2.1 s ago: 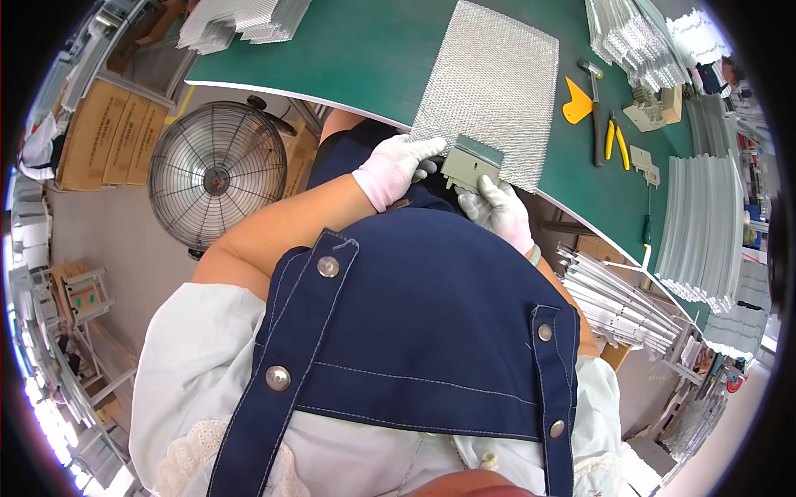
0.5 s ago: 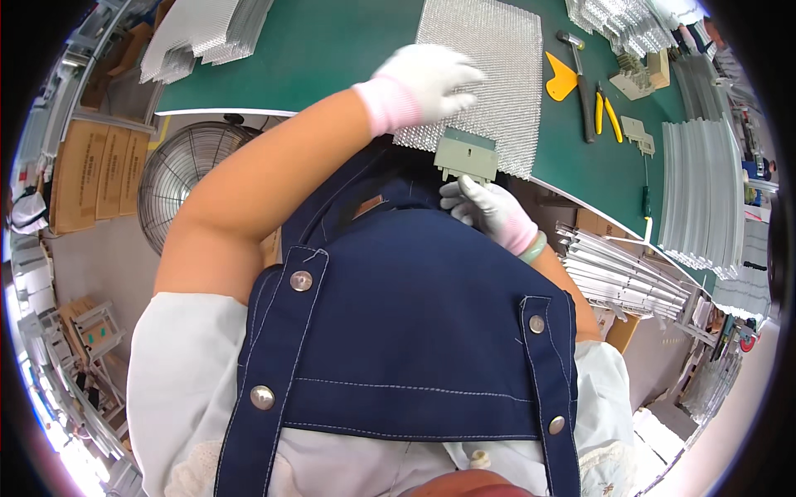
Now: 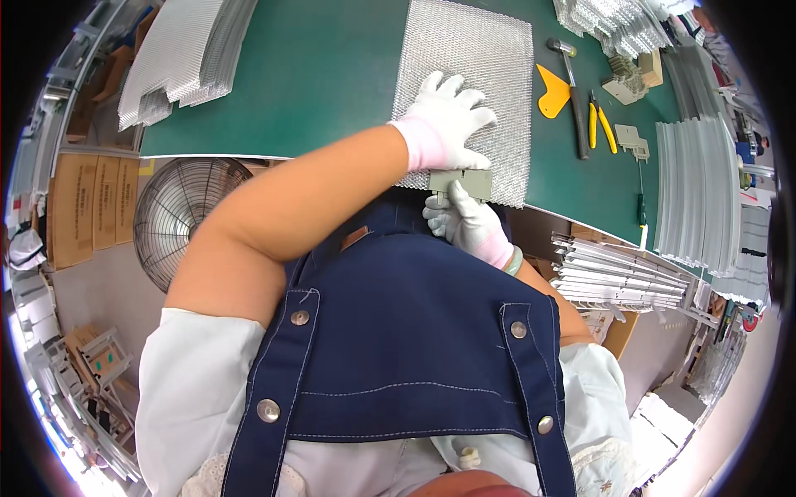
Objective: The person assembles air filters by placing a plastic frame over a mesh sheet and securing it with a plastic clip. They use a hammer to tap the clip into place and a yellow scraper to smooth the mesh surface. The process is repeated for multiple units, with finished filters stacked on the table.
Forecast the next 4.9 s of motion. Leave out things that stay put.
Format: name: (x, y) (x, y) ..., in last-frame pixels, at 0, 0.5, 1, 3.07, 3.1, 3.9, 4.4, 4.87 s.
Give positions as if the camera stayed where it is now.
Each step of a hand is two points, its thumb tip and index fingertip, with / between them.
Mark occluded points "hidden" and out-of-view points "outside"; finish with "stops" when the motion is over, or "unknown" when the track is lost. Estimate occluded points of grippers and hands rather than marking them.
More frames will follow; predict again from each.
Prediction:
grey-green plastic clip: (460, 184) (461, 181) (467, 203) (455, 173) stops
silver mesh sheet: (464, 97) (462, 99) (467, 115) (446, 97) (446, 97) (438, 96) (442, 101) (447, 91)
left hand: (480, 165)/(488, 116) (449, 152)/(481, 119) (459, 161)/(486, 139) (409, 47)/(375, 38) (408, 46)/(371, 36) (405, 57)/(381, 23) (426, 57)/(399, 25) (411, 44)/(390, 12)
right hand: (456, 181)/(431, 198) (462, 176)/(436, 188) (469, 197)/(450, 204) (504, 93)/(524, 91) (508, 82)/(527, 82) (468, 52)/(501, 33) (458, 54)/(497, 34) (626, 243)/(635, 247)

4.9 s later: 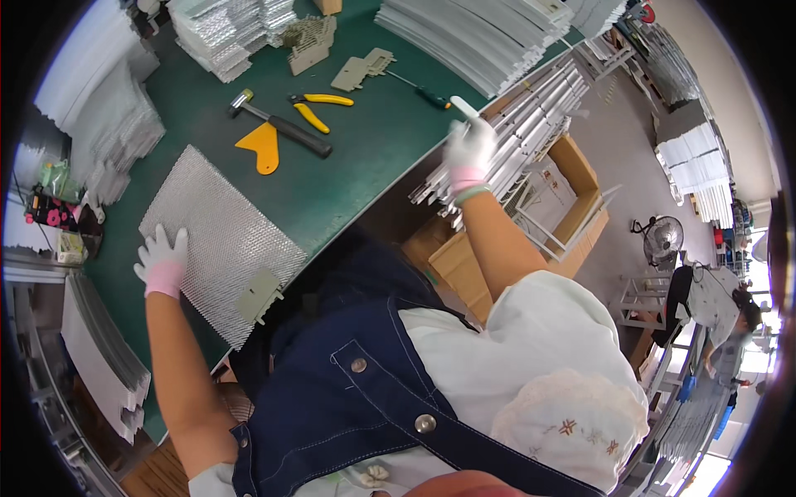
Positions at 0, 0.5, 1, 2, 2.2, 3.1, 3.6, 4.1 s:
bendable silver frame strip: hidden hidden (449, 161) (300, 280) (299, 399) (292, 321) (319, 341) (316, 345)
left hand: (182, 234)/(155, 228) (197, 216)/(166, 194) (359, 287)/(346, 240) (86, 398)/(109, 354) (75, 365)/(101, 342) (237, 339)/(249, 351) (264, 358)/(267, 354) (260, 363)/(266, 359)
right hand: (452, 134)/(464, 125) (468, 192)/(468, 201) (434, 181)/(422, 198) (461, 173)/(448, 164) (532, 151)/(513, 136) (288, 231)/(309, 214) (322, 267)/(336, 260) (324, 268)/(330, 268)

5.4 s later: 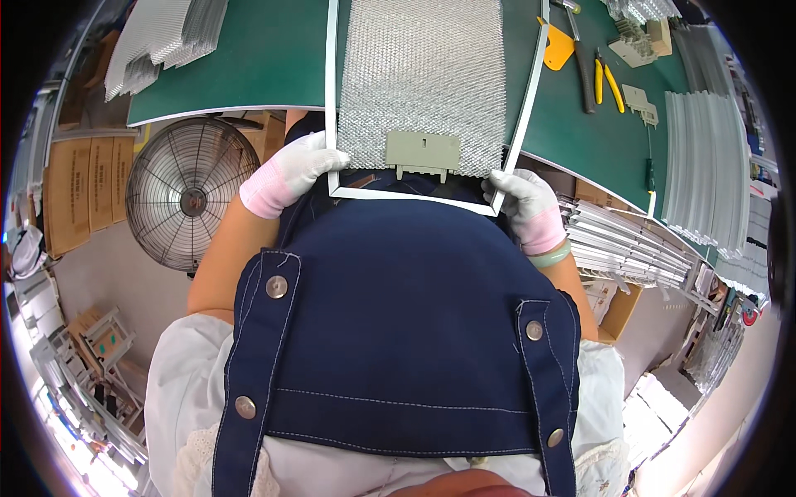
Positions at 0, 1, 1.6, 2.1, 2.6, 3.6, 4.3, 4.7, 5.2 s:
grey-green plastic clip: (423, 152) (423, 152) (416, 159) (414, 160) (413, 165) (428, 161) (431, 165) (436, 173) (426, 179)
silver mesh sheet: (423, 75) (427, 64) (429, 74) (435, 75) (431, 83) (440, 77) (440, 82) (440, 85) (440, 91)
bendable silver frame strip: (415, 199) (420, 179) (422, 176) (418, 174) (417, 178) (431, 168) (432, 177) (427, 182) (425, 190)
left hand: (348, 154)/(356, 155) (353, 120)/(360, 115) (368, 114)/(373, 108) (382, 132)/(392, 130) (367, 134)/(374, 142) (393, 172)/(405, 149) (390, 132)/(397, 127) (387, 129)/(398, 125) (378, 121)/(386, 118)
right hand: (495, 174)/(491, 177) (497, 143)/(491, 140) (491, 145)/(482, 141) (475, 149)/(459, 150) (485, 170)/(472, 170) (489, 149)/(473, 153) (493, 162)/(478, 164) (491, 171)/(483, 169) (493, 170)/(478, 155)

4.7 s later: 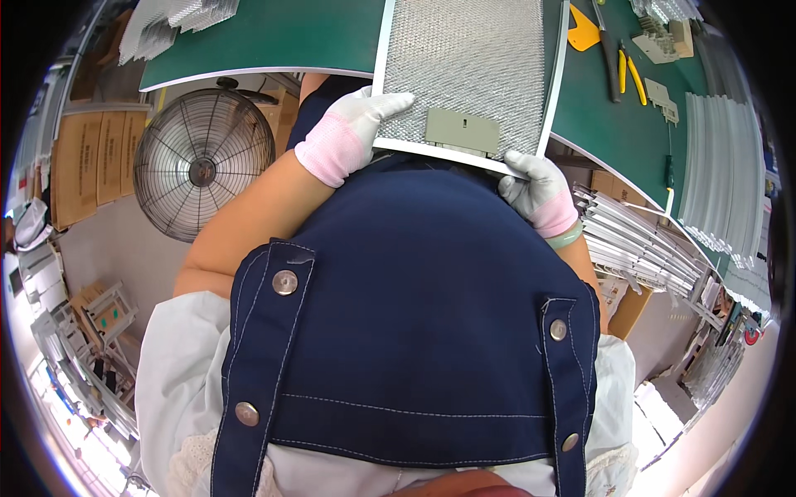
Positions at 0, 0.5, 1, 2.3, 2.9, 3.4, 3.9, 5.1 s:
grey-green plastic clip: (463, 130) (449, 136) (450, 130) (554, 150) (592, 198) (639, 189) (639, 213) (649, 213)
silver mesh sheet: (466, 55) (466, 62) (464, 59) outside (510, 103) (490, 106) (496, 121) (487, 126)
bendable silver frame strip: (448, 154) (445, 162) (444, 155) (554, 180) (628, 207) (650, 212) (653, 232) (662, 235)
left hand: (409, 96)/(420, 94) (400, 87)/(408, 87) (403, 83)/(412, 83) outside (540, 42)/outside (581, 46)/(545, 21) (536, 27)/(499, 6) (562, 45)/(532, 17)
right hand: (514, 149)/(505, 147) (516, 148)/(500, 132) (520, 133)/(510, 124) (620, 111)/(604, 79) (618, 105)/(596, 77) (612, 53)/(630, 73) (585, 50)/(597, 59) (588, 51)/(588, 30)

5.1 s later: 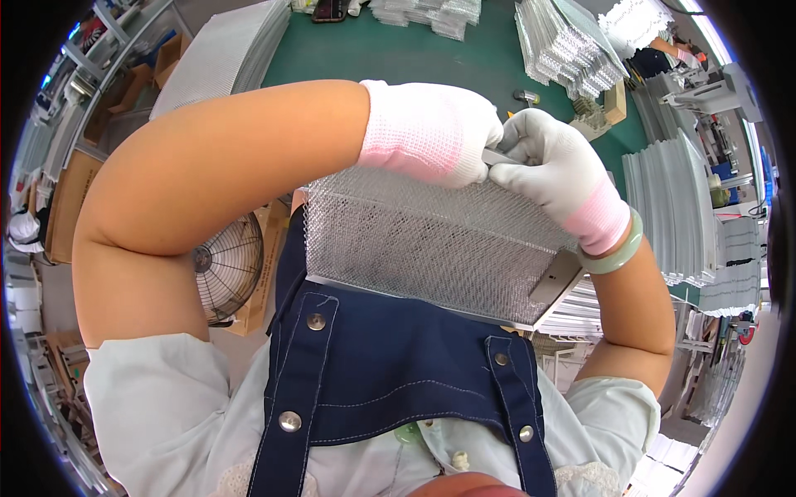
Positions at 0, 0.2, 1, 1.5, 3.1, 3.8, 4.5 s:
grey-green plastic clip: (556, 276) (554, 272) (548, 275) (552, 273) (550, 274) (541, 283) (533, 282)
bendable silver frame strip: (568, 288) (566, 283) (560, 286) (567, 279) (567, 275) (557, 288) (556, 273)
left hand: (476, 175)/(459, 155) (453, 166)/(436, 148) (435, 178)/(420, 155) (428, 182)/(413, 152) (427, 195)/(413, 153) (430, 180)/(410, 163) (407, 157)/(381, 144)
right hand: (497, 172)/(500, 153) (496, 172)/(504, 156) (492, 179)/(487, 151) (496, 177)/(488, 155) (493, 177)/(477, 160) (462, 178)/(466, 172) (458, 164)/(479, 166)

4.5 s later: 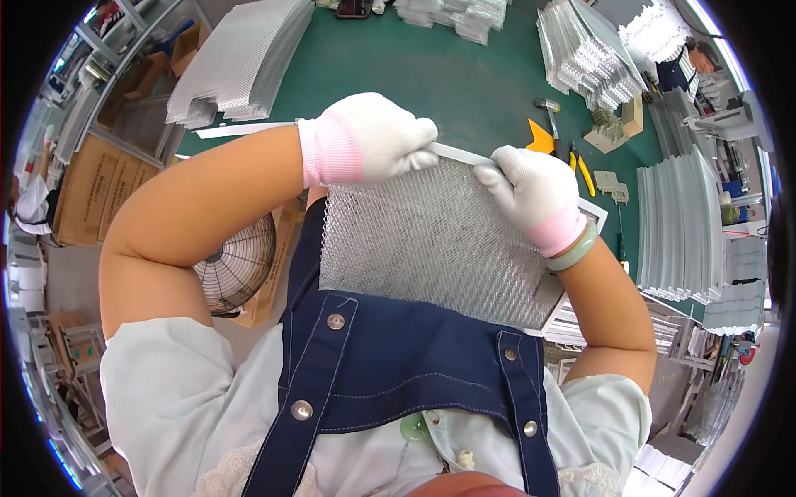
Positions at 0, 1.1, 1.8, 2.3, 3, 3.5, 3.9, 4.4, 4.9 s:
grey-green plastic clip: (549, 291) (542, 288) (540, 255) (534, 251) hidden hidden (548, 242) (544, 232) (547, 249)
silver mesh sheet: (438, 241) (437, 245) (445, 238) (444, 235) (445, 237) (433, 244) (437, 239) (433, 226) (440, 224)
bendable silver frame strip: (571, 283) (558, 296) (551, 254) (528, 192) (552, 213) (551, 230) (559, 238) (556, 225) (555, 279)
yellow plastic scraper: (540, 138) (540, 138) (534, 131) (513, 107) (511, 185) (506, 201) (433, 158) (393, 164) (501, 120)
left hand: (433, 161)/(407, 146) (457, 174)/(441, 170) (446, 168)/(430, 166) (447, 168)/(430, 167) (452, 168)/(435, 168) (457, 176)/(439, 176) (452, 165)/(446, 169) (448, 161)/(442, 160) (453, 145)/(444, 138)
right hand: (481, 171)/(501, 174) (478, 180)/(491, 184) (527, 128)/(542, 147) (522, 127)/(526, 128) (505, 219)/(520, 197) (510, 247)/(515, 219) (439, 201)/(445, 178) (415, 208)/(415, 187) (466, 136)/(474, 152)

